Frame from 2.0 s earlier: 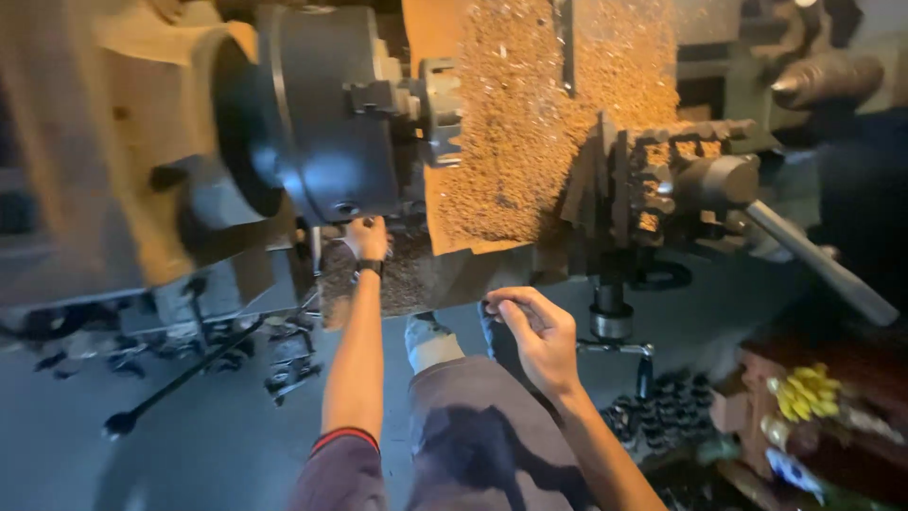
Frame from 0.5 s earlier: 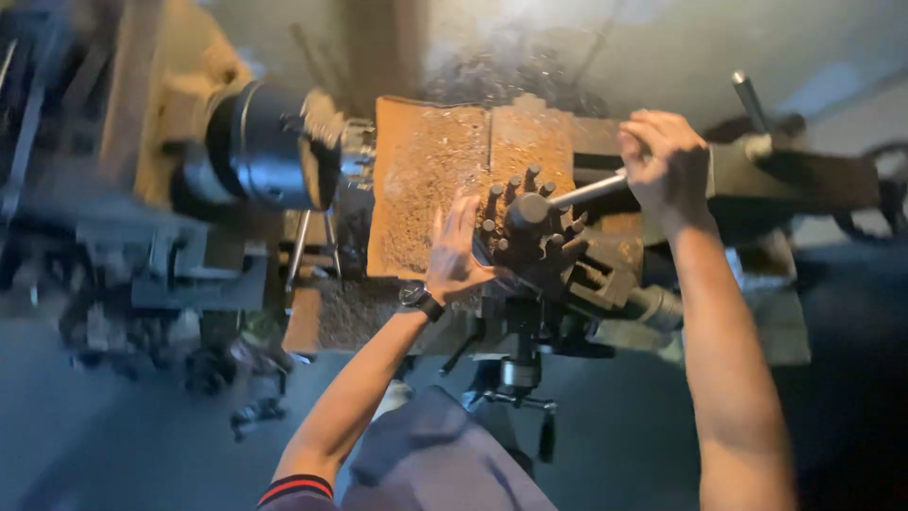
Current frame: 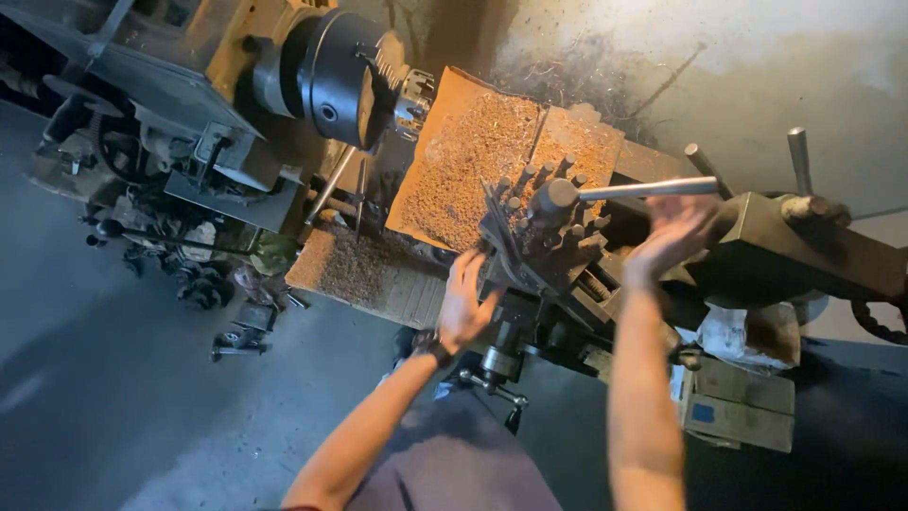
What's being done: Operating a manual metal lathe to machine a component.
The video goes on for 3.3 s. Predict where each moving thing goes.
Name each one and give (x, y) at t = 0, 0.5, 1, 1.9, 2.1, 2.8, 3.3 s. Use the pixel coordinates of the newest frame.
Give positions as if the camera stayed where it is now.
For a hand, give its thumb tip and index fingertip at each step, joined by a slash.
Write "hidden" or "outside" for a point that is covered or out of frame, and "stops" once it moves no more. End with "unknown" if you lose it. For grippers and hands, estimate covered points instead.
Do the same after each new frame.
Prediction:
silver tool post locking lever: (645, 189) (659, 207) (632, 220) (545, 300) (498, 224) stops
chrome cross-slide crank: (491, 387) (491, 387) (491, 387) (491, 387) (491, 387) (475, 382) (467, 430)
black carriage handwheel: (555, 373) (555, 373) (555, 373) (555, 373) (555, 373) (510, 372) (541, 386)
left hand: (498, 291)/(480, 255) (482, 328)/(476, 300) (505, 324)/(504, 296) (436, 350)/(437, 355) (445, 362)/(442, 357) (495, 435)/(458, 383) (470, 450)/(458, 429)
right hand: (717, 206)/(701, 186) (678, 221)/(673, 212) (660, 218)/(675, 209) (567, 317)/(584, 310) (596, 409)/(615, 402) (481, 365)/(488, 365) (501, 395)/(497, 400)

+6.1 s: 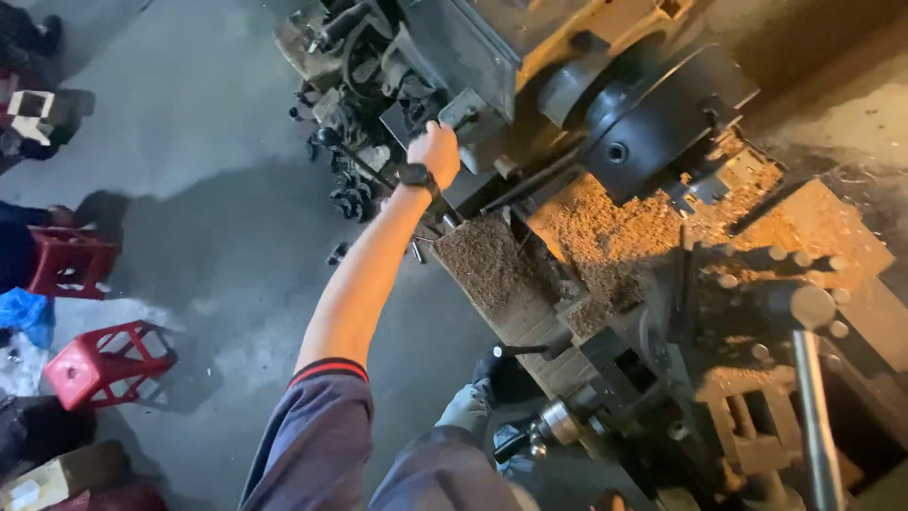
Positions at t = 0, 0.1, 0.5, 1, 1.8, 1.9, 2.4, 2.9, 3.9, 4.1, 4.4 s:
chrome cross-slide crank: (536, 437) (536, 437) (536, 437) (504, 431) (512, 435) (521, 439) (534, 457) (530, 458) (531, 443) (535, 449) (537, 452)
black carriage handwheel: hidden hidden (593, 427) (578, 418) (574, 415) (579, 412) (584, 413) (589, 411) (581, 405) stops
left hand: (449, 148)/(437, 138) (442, 148)/(436, 143) (443, 244)/(420, 228) (511, 438)/(490, 397) (522, 448)/(503, 434) (527, 452)/(494, 415) (533, 461)/(499, 399) (535, 456)/(501, 396) (516, 433)/(493, 388) stops

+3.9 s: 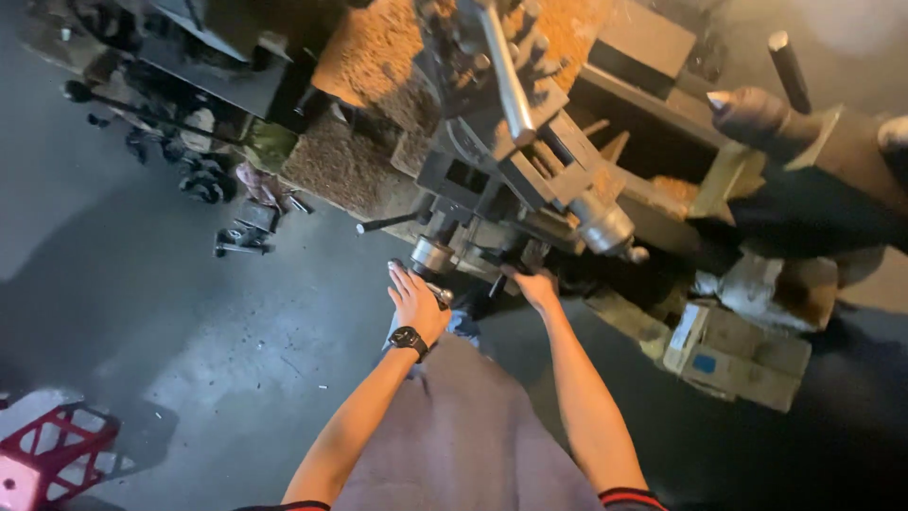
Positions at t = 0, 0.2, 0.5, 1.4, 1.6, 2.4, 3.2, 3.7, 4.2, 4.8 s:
chrome cross-slide crank: (423, 282) (425, 284) (428, 285) (422, 287) (415, 284) (400, 274) (420, 285) (416, 291) (418, 284) (416, 295)
left hand: (444, 304)/(405, 270) (445, 305)/(404, 270) (446, 307)/(404, 271) (443, 316)/(407, 275) (431, 309)/(410, 268) (411, 299)/(409, 309) (448, 313)/(444, 314) (392, 294)/(385, 298) (402, 302)/(392, 305) (406, 297)/(398, 292)

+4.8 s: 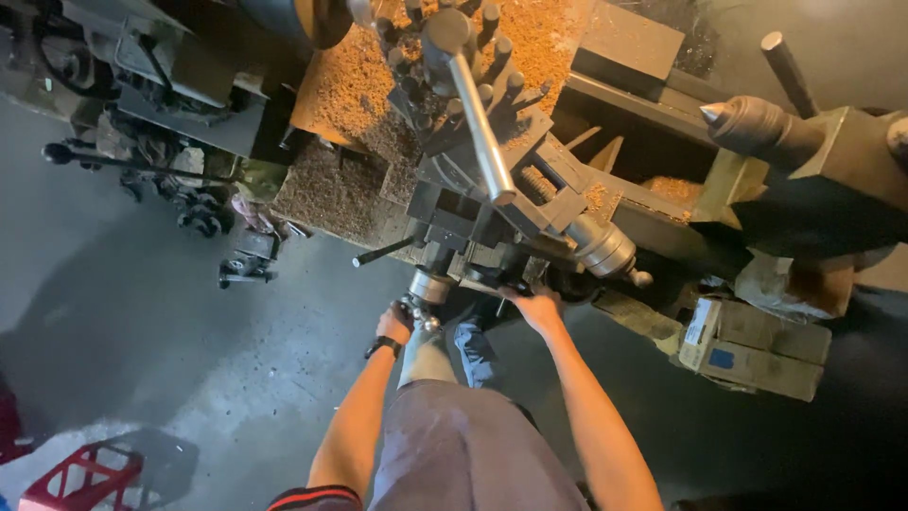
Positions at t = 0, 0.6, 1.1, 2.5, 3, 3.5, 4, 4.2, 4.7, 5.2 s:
left hand: (411, 310)/(403, 305) (452, 334)/(445, 334) (408, 316)/(404, 318) (450, 327)/(446, 328) (423, 308)/(418, 304) (393, 309)/(388, 314) (438, 328)/(431, 324) (453, 339)/(444, 342) (392, 310)/(386, 315) (405, 326)/(383, 304)
right hand: (503, 290)/(523, 284) (499, 285)/(519, 286) (498, 284)/(516, 284) (496, 284)/(517, 280) (498, 282)/(515, 288) (500, 282)/(514, 282) (501, 291)/(520, 282) (501, 291)/(523, 285) (502, 285)/(517, 276) (465, 309)/(485, 308)

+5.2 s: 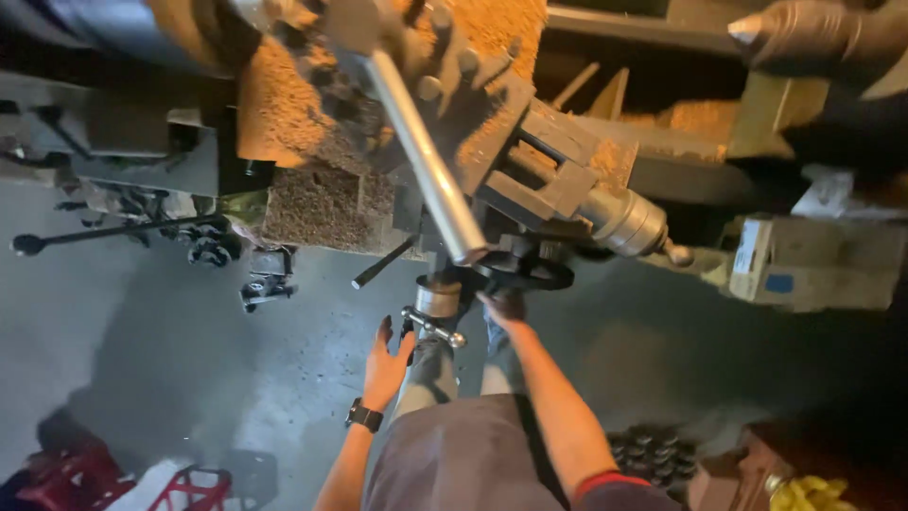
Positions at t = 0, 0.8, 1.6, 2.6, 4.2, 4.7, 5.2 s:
chrome cross-slide crank: (433, 328) (431, 343) (460, 351) (473, 354) stops
black carriage handwheel: (522, 270) (520, 280) (539, 289) (575, 291) stops
round black lathe chuck: (177, 31) (177, 31) (177, 31) (177, 31) (139, 14) (138, 11) (137, 7)
black switch lever: (64, 132) hidden hidden (47, 161) hidden hidden hidden
left hand: (416, 336)/(390, 316) (442, 340)/(411, 318) (465, 335)/(460, 321) (100, 169)/(51, 172) outside unknown
right hand: (481, 293)/(502, 286) (511, 304)/(513, 303) (536, 304)/(547, 302) (559, 354)/(560, 345) (242, 245)/(251, 240) (325, 203)/(339, 203) (259, 266)/(267, 246)

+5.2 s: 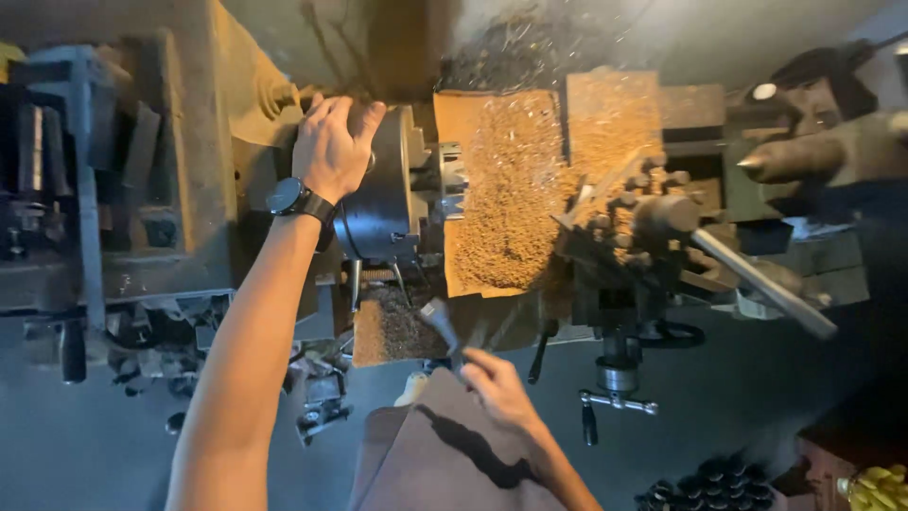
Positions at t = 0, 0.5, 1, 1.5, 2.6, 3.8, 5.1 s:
thin metal hand file: (447, 334) (470, 224) (473, 226) (476, 223) (483, 214) hidden hidden
left hand: (381, 107)/(355, 106) (367, 99)/(356, 116) (369, 111)/(362, 129) stops
right hand: (465, 369)/(458, 350) (473, 257)/(472, 229) (468, 241)/(470, 228) (481, 251)/(473, 240) (486, 240)/(487, 237) (441, 340)/(445, 333) (476, 190)/(473, 182)

